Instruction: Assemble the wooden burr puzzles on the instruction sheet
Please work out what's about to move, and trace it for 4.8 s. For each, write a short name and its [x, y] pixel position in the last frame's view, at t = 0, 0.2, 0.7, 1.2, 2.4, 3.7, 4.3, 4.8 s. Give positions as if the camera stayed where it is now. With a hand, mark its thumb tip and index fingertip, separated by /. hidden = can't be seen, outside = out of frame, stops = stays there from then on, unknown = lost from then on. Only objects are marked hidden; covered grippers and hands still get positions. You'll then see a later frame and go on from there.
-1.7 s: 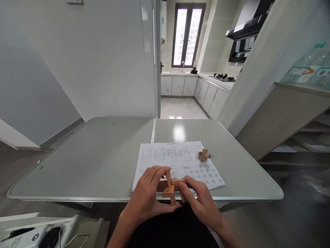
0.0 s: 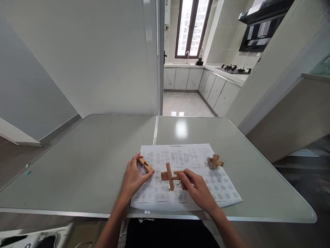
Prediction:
reddish-brown slotted wooden puzzle piece: [145, 165] [146, 163] [148, 157] stops
reddish-brown slotted wooden puzzle piece: [170, 176] [168, 172] [166, 170] [162, 174] [140, 162] [141, 159] stops
reddish-brown notched wooden puzzle piece: [174, 176] [172, 171] [170, 169] [170, 173] [158, 152] [152, 153] stops
left hand: [152, 171]/[142, 154] [152, 169]/[144, 151] [158, 178]/[153, 148] [167, 188]/[163, 153] [147, 168]/[142, 149] [143, 185]/[141, 173] [139, 181]/[138, 175] [139, 182]/[139, 176]
right hand: [180, 173]/[184, 186] [178, 168]/[181, 181] [175, 165]/[178, 177] [176, 167]/[181, 179] [162, 153]/[161, 150] [219, 172]/[223, 164] [211, 175]/[209, 169] [211, 175]/[210, 169]

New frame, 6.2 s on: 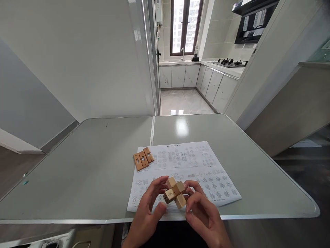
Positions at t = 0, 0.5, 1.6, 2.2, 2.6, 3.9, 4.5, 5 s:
pale notched wooden puzzle block: [176, 192] [165, 191] [159, 196] [162, 197] [161, 196] [164, 191] [176, 183] [176, 180]
pale notched wooden puzzle block: [174, 192] [164, 195] [160, 197] [161, 194] [161, 193] [151, 190] [152, 189] [156, 189]
pale notched wooden puzzle block: [178, 189] [166, 195] [163, 198] [166, 194] [165, 194] [153, 189] [155, 191] [161, 190]
left hand: [165, 203]/[167, 179] [163, 196]/[167, 180] [157, 193]/[163, 182] [158, 186]/[166, 182] [157, 184]/[166, 181] [151, 181]/[153, 178] [149, 182]/[157, 188] [156, 185]/[159, 185]
right hand: [188, 213]/[188, 216] [178, 222]/[170, 222] [172, 205]/[166, 200] [175, 198]/[164, 191] [173, 198]/[163, 192] [167, 199]/[165, 177] [177, 185]/[174, 173] [164, 198]/[164, 195]

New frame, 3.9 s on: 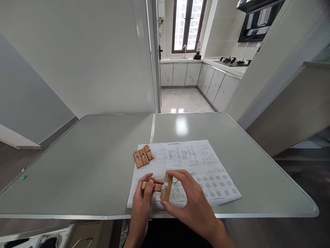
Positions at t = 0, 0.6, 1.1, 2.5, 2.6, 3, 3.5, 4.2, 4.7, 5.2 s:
pale notched wooden puzzle block: [167, 187] [177, 180] [178, 177] [178, 177] [178, 177] [178, 177] [178, 177] [179, 177] [176, 178] [174, 177]
pale notched wooden puzzle block: [152, 187] [153, 186] [156, 186] [157, 189] [157, 189] [156, 189] [162, 186] [172, 178] stops
pale notched wooden puzzle block: [154, 186] [156, 188] [162, 187] [163, 189] [164, 189] [166, 191] [180, 177] [185, 175] [181, 177] [179, 177]
left hand: [152, 178]/[153, 175] [150, 179]/[158, 185] [157, 182]/[160, 182] [162, 188]/[162, 196] [162, 189]/[162, 198] [158, 187]/[170, 190] [163, 188]/[160, 174] [175, 184]/[174, 168] [180, 192]/[175, 165] [181, 189]/[177, 171]
right hand: [168, 196]/[166, 174] [177, 183]/[174, 171] [164, 195]/[165, 192] [167, 198]/[166, 199] [166, 198]/[166, 199] [168, 198]/[166, 196] [183, 185]/[182, 183] [185, 182]/[187, 184] [184, 186]/[181, 181] [186, 186]/[180, 179]

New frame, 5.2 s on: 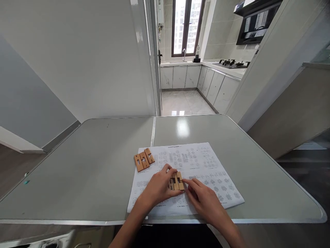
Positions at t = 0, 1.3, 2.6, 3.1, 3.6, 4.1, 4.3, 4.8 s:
pale notched wooden puzzle block: [175, 181] [135, 174] [134, 179] stops
pale notched wooden puzzle block: [171, 183] [132, 172] stops
pale notched wooden puzzle block: [180, 181] [138, 177] [136, 186] stops
left hand: [183, 193]/[179, 174] [142, 175]/[133, 166] [124, 189]/[125, 185] [124, 187]/[124, 183] [150, 175]/[136, 155] [151, 166]/[139, 151] [151, 165]/[141, 151] [154, 164]/[145, 148]
right hand: [187, 190]/[181, 182] [188, 187]/[185, 190] [196, 189]/[192, 187] [201, 190]/[197, 187] [199, 190]/[195, 187] stops

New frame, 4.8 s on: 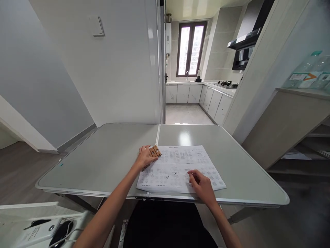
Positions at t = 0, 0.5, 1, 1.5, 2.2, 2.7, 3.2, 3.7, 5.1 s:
reddish-brown slotted wooden puzzle piece: [153, 152] [155, 151] [155, 152] [168, 161] [171, 167] stops
reddish-brown slotted wooden puzzle piece: [149, 154] [150, 152] [150, 153] [162, 162] [164, 169] [163, 166] [163, 162] [163, 164] [166, 167]
reddish-brown notched wooden puzzle piece: [157, 151] [159, 151] [159, 152] [173, 163] [179, 168] [179, 169] [177, 169] [169, 171] [170, 170]
left hand: [158, 158]/[152, 146] [170, 158]/[162, 150] [171, 160]/[162, 149] [180, 178]/[176, 162] [170, 178]/[168, 159] [162, 171]/[163, 168] [161, 164]/[163, 165] [164, 169]/[166, 164] [165, 173]/[167, 164]
right hand: [189, 174]/[187, 176] [189, 174]/[187, 176] [189, 174]/[187, 176] [188, 175]/[186, 176] [179, 178]/[175, 162] [182, 174]/[184, 173] [179, 170]/[180, 176] [171, 172]/[172, 177] [171, 173]/[172, 178]

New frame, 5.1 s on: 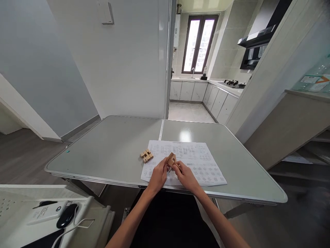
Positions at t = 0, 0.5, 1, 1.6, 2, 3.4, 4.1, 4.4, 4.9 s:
reddish-brown slotted wooden puzzle piece: [173, 160] [173, 160] [173, 160] [173, 160] [173, 160] [173, 160] [173, 160] [171, 159] [176, 150]
reddish-brown slotted wooden puzzle piece: [169, 159] [168, 157] [168, 157] [167, 158] [168, 158] [166, 157] [163, 156] stops
reddish-brown notched wooden puzzle piece: [173, 162] [172, 160] [173, 162] [171, 161] [172, 162] [166, 159] stops
left hand: [167, 165]/[170, 156] [166, 164]/[168, 154] [166, 164]/[169, 155] [165, 164]/[167, 154] [166, 164]/[168, 154] [164, 163]/[166, 153] [162, 161]/[163, 152] stops
right hand: [174, 165]/[175, 170] [173, 163]/[174, 169] [173, 166]/[174, 171] [173, 165]/[173, 171] [174, 165]/[173, 170] [167, 161]/[167, 165] [175, 159]/[175, 160] [173, 164]/[174, 162] [181, 149]/[180, 155]

